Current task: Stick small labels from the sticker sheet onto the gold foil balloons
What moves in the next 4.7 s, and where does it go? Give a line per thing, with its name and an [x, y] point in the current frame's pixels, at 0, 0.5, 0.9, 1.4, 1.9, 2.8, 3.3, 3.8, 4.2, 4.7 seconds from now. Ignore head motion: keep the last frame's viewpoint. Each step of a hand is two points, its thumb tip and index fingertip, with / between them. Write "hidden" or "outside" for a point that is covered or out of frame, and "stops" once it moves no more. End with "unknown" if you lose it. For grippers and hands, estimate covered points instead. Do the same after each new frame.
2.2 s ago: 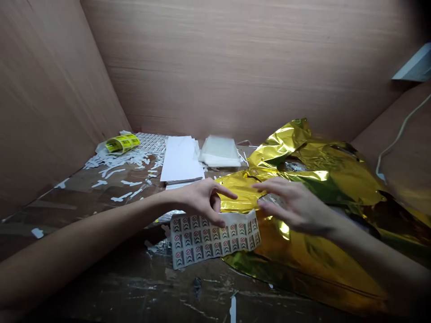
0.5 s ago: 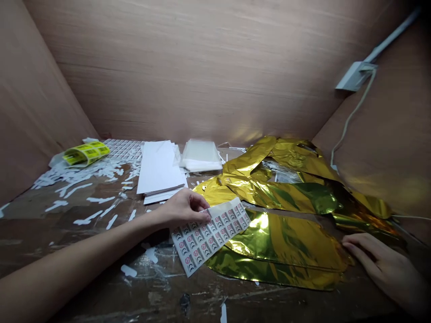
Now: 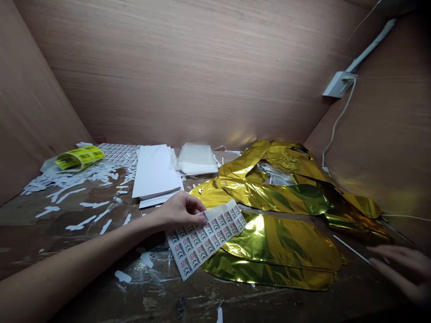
white sheet of CE stickers: [206, 238] [209, 239] [208, 239] [211, 231] [212, 236] [229, 275] [227, 275] stops
small clear CE label: hidden hidden hidden hidden [218, 214] [204, 207] [208, 212] stops
left hand: [209, 225]/[207, 220] [208, 226]/[208, 221] [209, 225]/[209, 220] [210, 214]/[209, 214] [216, 217]/[214, 217] [206, 204]/[205, 208] [212, 207]/[210, 215] [212, 208]/[209, 215] [214, 218]/[212, 214] [211, 208]/[206, 207]

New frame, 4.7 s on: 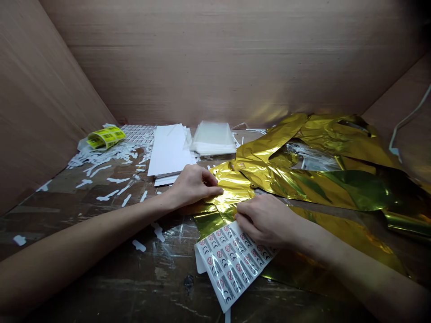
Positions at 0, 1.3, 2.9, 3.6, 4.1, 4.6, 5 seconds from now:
white sheet of CE stickers: [233, 260] [210, 154] [232, 256] [233, 258] [238, 241] [231, 219] [228, 222]
gold foil balloon: [310, 218] [267, 207] hidden [360, 145] [343, 150] stops
left hand: [223, 190]/[217, 189] [201, 159]/[198, 157] [220, 245]/[238, 223] [221, 251]/[235, 220] [225, 233]/[229, 206] [231, 206]/[230, 207] [232, 207]/[233, 208]
right hand: [239, 215]/[250, 224] [255, 226]/[254, 234] unknown

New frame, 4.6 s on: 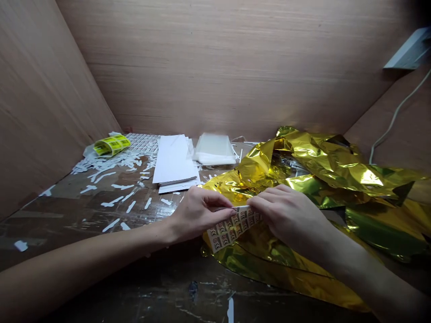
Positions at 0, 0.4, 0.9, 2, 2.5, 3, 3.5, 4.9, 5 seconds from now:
white sheet of CE stickers: [234, 225] [233, 227] [237, 235] [237, 277] [241, 287] [244, 296] [244, 298] [245, 304] [245, 305]
small clear CE label: hidden hidden [241, 215] [222, 194] [222, 203] [219, 199] [223, 204] [222, 209] [222, 209]
left hand: [235, 212]/[233, 214] [236, 214]/[236, 214] [238, 217]/[236, 220] [227, 190]/[226, 195] [226, 199]/[227, 206] [227, 193]/[226, 198] [225, 201]/[227, 207] [224, 205]/[227, 209] [224, 206]/[227, 209]
right hand: [263, 211]/[254, 214] [249, 212]/[244, 214] [251, 213]/[248, 220] [243, 233]/[245, 242] [239, 238]/[236, 240] [239, 247]/[229, 221] [236, 249]/[229, 227] [232, 249]/[228, 225] [232, 249]/[228, 225]

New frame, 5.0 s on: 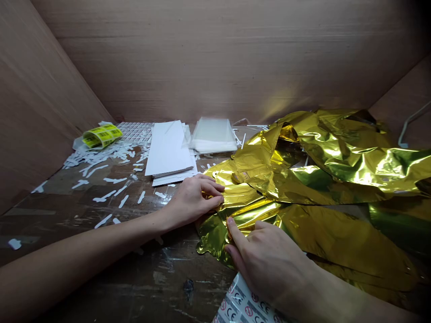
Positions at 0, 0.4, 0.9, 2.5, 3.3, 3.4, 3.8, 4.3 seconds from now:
white sheet of CE stickers: [244, 306] [246, 308] [255, 313] [276, 291] [282, 274] [282, 274] [282, 267] [281, 264]
gold foil balloon: [311, 229] [311, 229] [311, 229] [318, 237] [330, 179] [331, 172] [333, 150] [352, 171]
left hand: [222, 198]/[225, 202] [221, 199]/[222, 199] [220, 190]/[219, 191] [253, 273]/[239, 227] [241, 312]/[278, 269] [241, 314]/[278, 271] [243, 309]/[272, 268] [246, 302]/[269, 263]
right hand: [230, 245]/[226, 219] [230, 245]/[227, 220] [232, 245]/[229, 223] [249, 218]/[257, 223] [275, 172]/[276, 176] unknown

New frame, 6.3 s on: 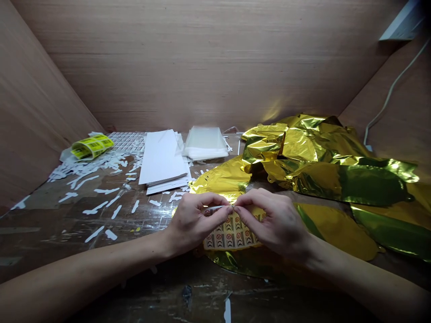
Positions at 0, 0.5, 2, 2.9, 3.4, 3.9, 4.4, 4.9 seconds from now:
white sheet of CE stickers: [235, 231] [242, 234] [253, 250] [253, 250] [251, 250] [238, 193] [220, 163] [242, 273]
gold foil balloon: [317, 226] [317, 226] [317, 226] [317, 226] [317, 226] [317, 226] [290, 221] [303, 226]
small clear CE label: hidden [231, 211] [214, 201] [216, 204] [212, 200] hidden hidden hidden
left hand: [231, 210]/[230, 212] [231, 212]/[229, 219] [217, 196]/[220, 204] [219, 202]/[219, 200] [216, 188]/[215, 187] [219, 192]/[216, 187] [200, 169]/[196, 170] [197, 223]/[197, 217]
right hand: [240, 208]/[238, 210] [239, 207]/[241, 215] [238, 218]/[250, 230] [237, 219]/[249, 229] [236, 220]/[247, 229] [269, 184]/[267, 183] [249, 241]/[236, 223] [247, 233]/[247, 244]

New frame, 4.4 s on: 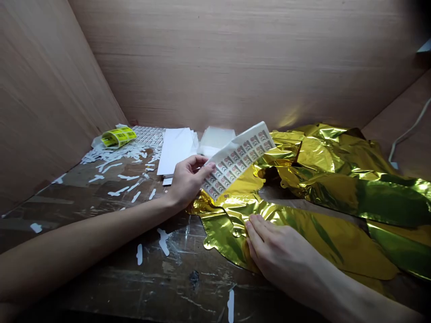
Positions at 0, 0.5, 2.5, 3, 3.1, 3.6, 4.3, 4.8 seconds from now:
white sheet of CE stickers: [236, 161] [251, 263] [251, 248] [250, 223] [249, 223] [245, 223] [249, 235] [259, 245]
gold foil balloon: [300, 226] [313, 230] hidden [347, 190] stops
small clear CE label: hidden hidden hidden hidden hidden hidden [233, 205] [226, 194]
left hand: [216, 165]/[212, 166] [212, 213]/[211, 209] [230, 220]/[228, 218] [237, 203]/[232, 205] [237, 202]/[233, 203] [236, 205]/[237, 202] [238, 209]/[235, 213] [232, 194]/[233, 195]
right hand: [256, 240]/[244, 221] [256, 231]/[255, 242] unknown

